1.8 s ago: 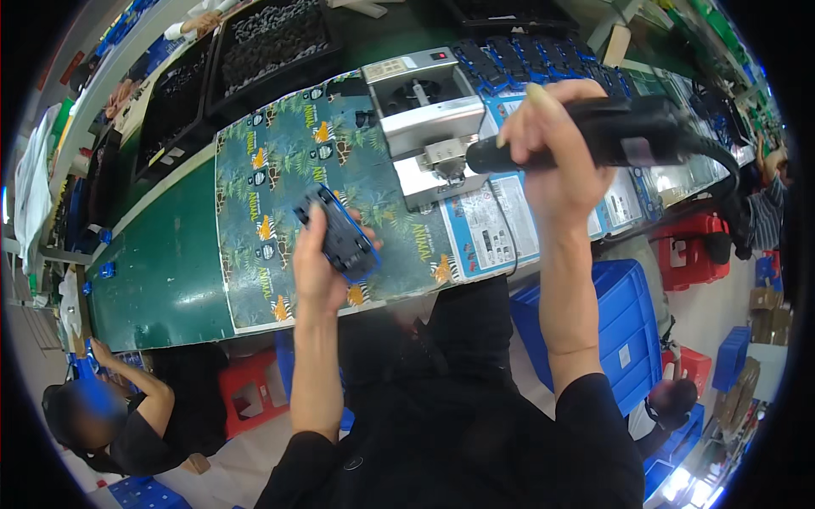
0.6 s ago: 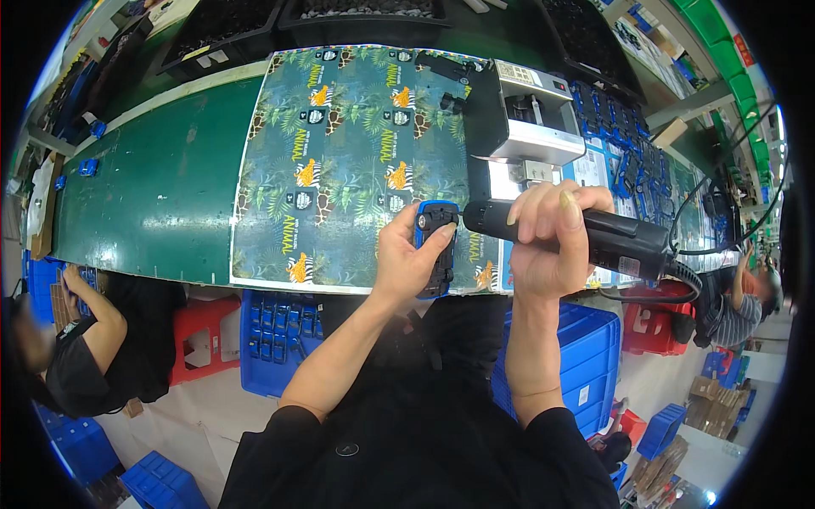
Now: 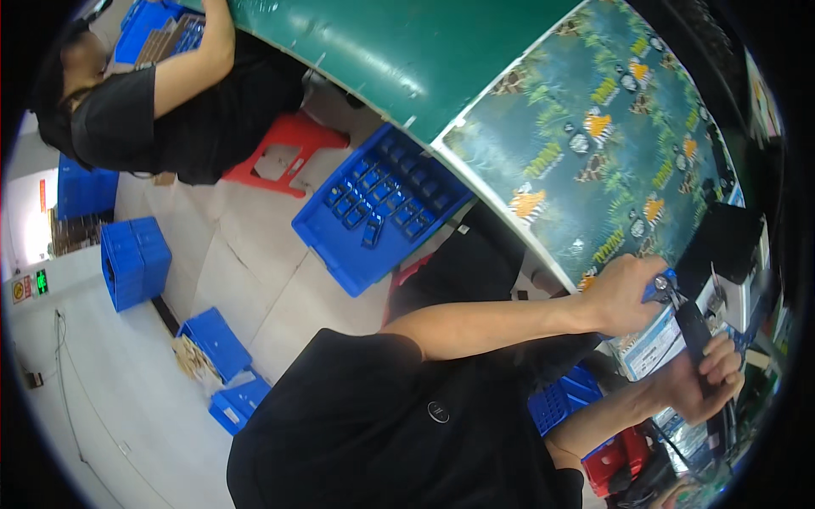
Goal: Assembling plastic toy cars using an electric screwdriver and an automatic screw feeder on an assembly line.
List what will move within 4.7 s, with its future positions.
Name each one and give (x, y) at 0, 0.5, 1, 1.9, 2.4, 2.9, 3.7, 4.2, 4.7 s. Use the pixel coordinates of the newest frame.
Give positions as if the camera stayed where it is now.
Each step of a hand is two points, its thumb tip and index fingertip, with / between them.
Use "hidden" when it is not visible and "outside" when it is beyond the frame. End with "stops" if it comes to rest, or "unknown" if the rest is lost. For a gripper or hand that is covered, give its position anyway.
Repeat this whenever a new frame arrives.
black electric screwdriver: (700, 350) (725, 373) (725, 355) (723, 363) (717, 376) (711, 364) (702, 362) (697, 377) (702, 406)
blue toy car with black underside: (658, 288) (663, 300) (390, 269) (386, 274) (393, 260) (383, 252) (386, 255) (379, 265) (620, 363)
left hand: (653, 304)/(655, 285) (656, 322)/(663, 296) (399, 257)/(399, 249) (389, 266)/(387, 261) (397, 253)/(394, 250) (388, 246)/(381, 239) (390, 251)/(387, 245) (388, 250)/(392, 246) (615, 396)/(639, 361)

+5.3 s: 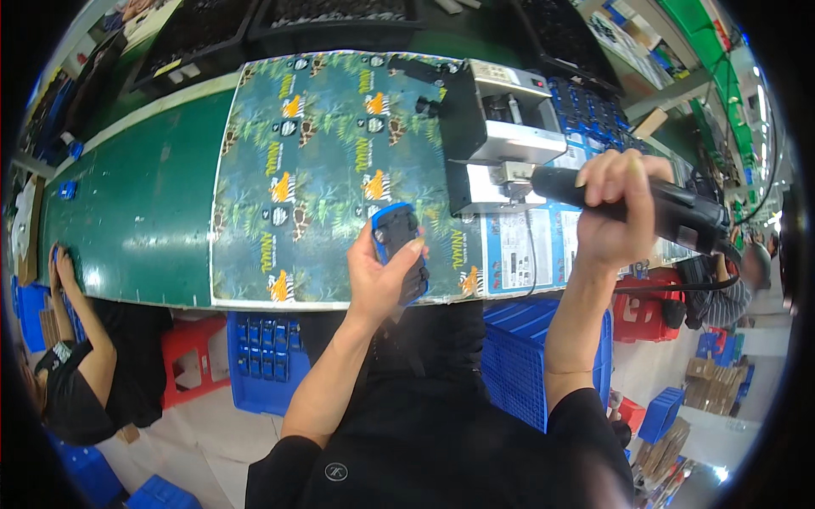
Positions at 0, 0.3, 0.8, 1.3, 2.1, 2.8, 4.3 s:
black electric screwdriver: (637, 204) (611, 195) (640, 210) (598, 192) (537, 233) (523, 223) (551, 315)
left hand: (419, 244)/(408, 219) (415, 248)/(408, 225) (413, 246)/(405, 223) (419, 243)/(409, 217) (421, 244)/(415, 223) (418, 245)/(410, 224) (403, 242)/(394, 209)
right hand: (631, 172)/(636, 169) (579, 161)/(596, 166) (638, 176)/(639, 179) (585, 163)/(589, 167) (524, 214)/(536, 206) (488, 217)/(519, 209) (535, 354)/(546, 314)

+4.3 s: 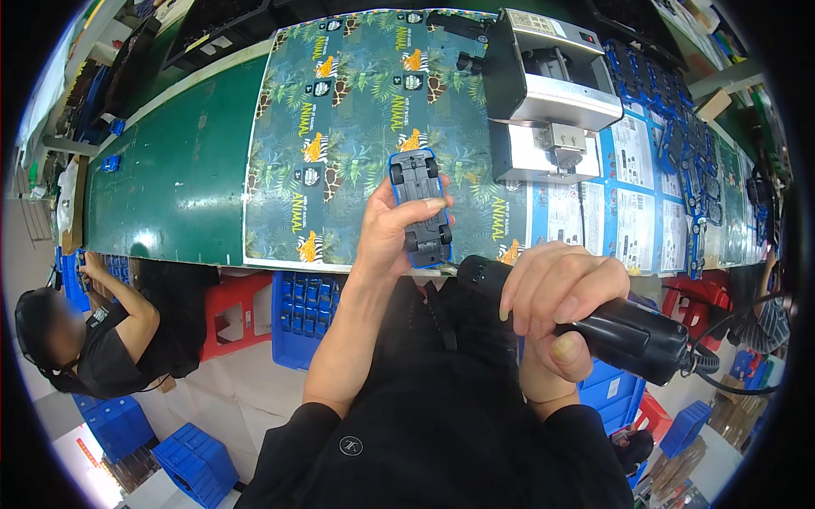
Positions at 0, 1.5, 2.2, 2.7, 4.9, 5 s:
black electric screwdriver: (579, 316) (587, 225) (566, 197) (567, 232) (608, 217) (610, 219)
blue toy car with black underside: (420, 207) (430, 217) (436, 239) (437, 240) (188, 160) (188, 160)
left hand: (437, 204)/(431, 169) (440, 189)/(443, 180) (463, 219)/(461, 201) (458, 221)/(455, 199) (213, 209)/(168, 196) (216, 198)/(167, 178)
right hand: (548, 363)/(575, 313) (595, 198)/(591, 191) (488, 173)/(524, 179) (503, 204)/(531, 205) (623, 185)/(619, 193) (620, 192)/(618, 200)

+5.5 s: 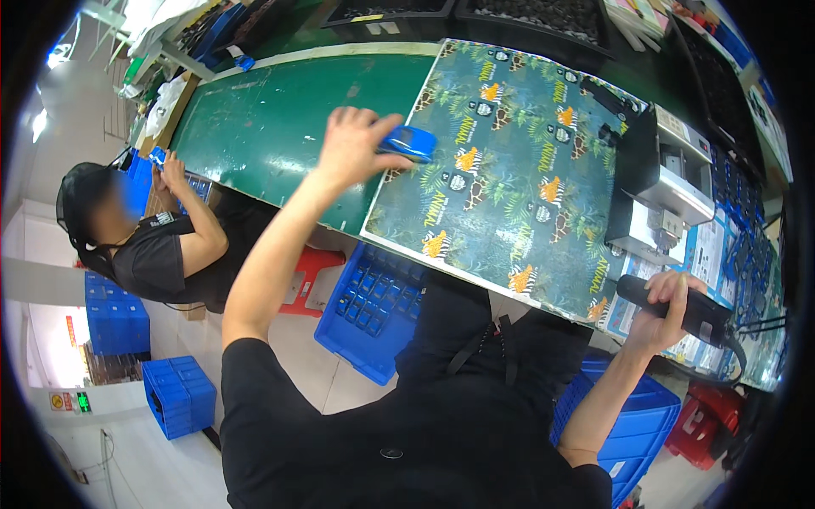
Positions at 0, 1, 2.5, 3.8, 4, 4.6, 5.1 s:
black electric screwdriver: (675, 307) (679, 304) (683, 303) (695, 412) (700, 418) (735, 389) (734, 280)
blue toy car with black underside: (402, 141) (333, 151) (338, 134) (381, 100) stops
blue toy car with black underside: hidden hidden hidden (727, 234) (723, 248) (656, 272) (571, 264)
left hand: (406, 166)/(397, 118) (338, 157)/(337, 144) (361, 149)/(339, 120) (732, 245)/(722, 221) (731, 250)/(719, 225) (673, 255)/(676, 234) (587, 247)/(586, 237)
right hand: (680, 283)/(681, 286) (685, 279)/(685, 284) (697, 280)/(696, 278) (682, 393)/(691, 389) (685, 399)/(693, 393) (743, 382)/(744, 376) (716, 231)/(728, 241)

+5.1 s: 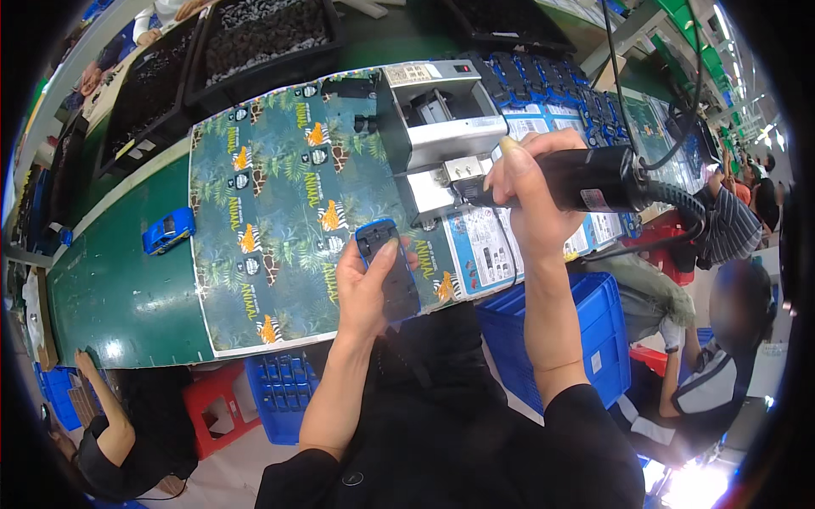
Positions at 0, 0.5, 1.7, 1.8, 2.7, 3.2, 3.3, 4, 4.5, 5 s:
black electric screwdriver: (560, 182) (563, 222) (545, 246) (605, 232) (559, 266) (518, 274) (518, 274) (561, 295) (604, 240) (602, 295)
blue toy car with black underside: (388, 270) (405, 266) (403, 274) (384, 264) (385, 251) (392, 255) (393, 256) (373, 240) (74, 305) (74, 305)
left hand: (392, 246)/(390, 235) (407, 247)/(399, 230) (411, 252)/(401, 232) (383, 238)/(380, 219) (402, 255)/(386, 218) (409, 256)/(392, 220) (408, 255)/(393, 220) (401, 232)/(381, 206) (226, 285)/(188, 216) (596, 200)/(590, 179)
right hand: (501, 151)/(526, 149) (569, 192)/(568, 190) (530, 235)/(526, 228) (624, 213)/(619, 216) (555, 259)/(555, 249) (463, 289)/(484, 276) (455, 297)/(490, 274) (557, 320)/(552, 290) (588, 223)/(590, 221) (567, 313)/(574, 291)

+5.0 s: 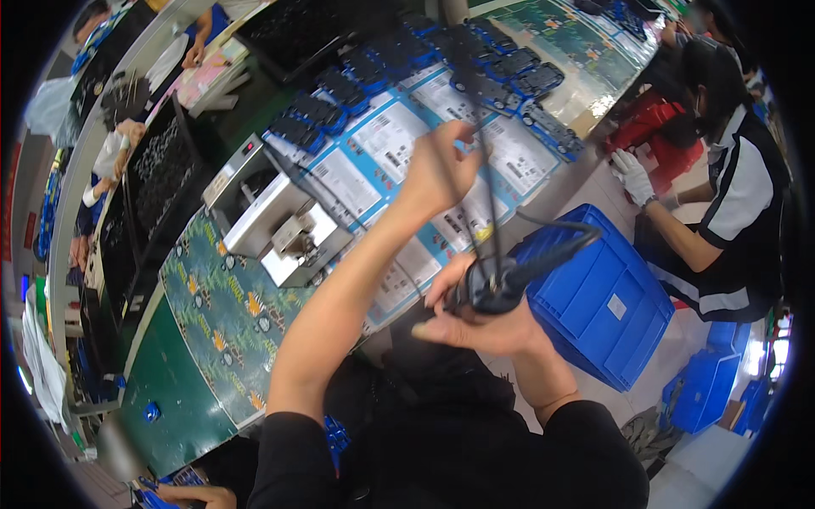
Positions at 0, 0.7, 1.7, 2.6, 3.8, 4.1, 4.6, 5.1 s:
black electric screwdriver: (481, 288) (529, 284) (288, 226) (267, 300) (235, 408) (298, 457) outside outside
blue toy car with black underside: (551, 130) (542, 129) (295, 325) (296, 326) (478, 316) (460, 336) (473, 393) (505, 306)
left hand: (484, 152)/(471, 131) (536, 121)/(516, 113) (297, 303)/(294, 292) (305, 304)/(299, 290) (485, 321)/(495, 288) (458, 337)/(462, 313) (469, 396)/(456, 350) (490, 301)/(502, 280)
right hand: (418, 334)/(432, 300) (466, 328)/(483, 292) (247, 226)/(265, 220) (242, 285)/(252, 283) (229, 455)/(265, 435) (312, 498)/(327, 471) outside outside

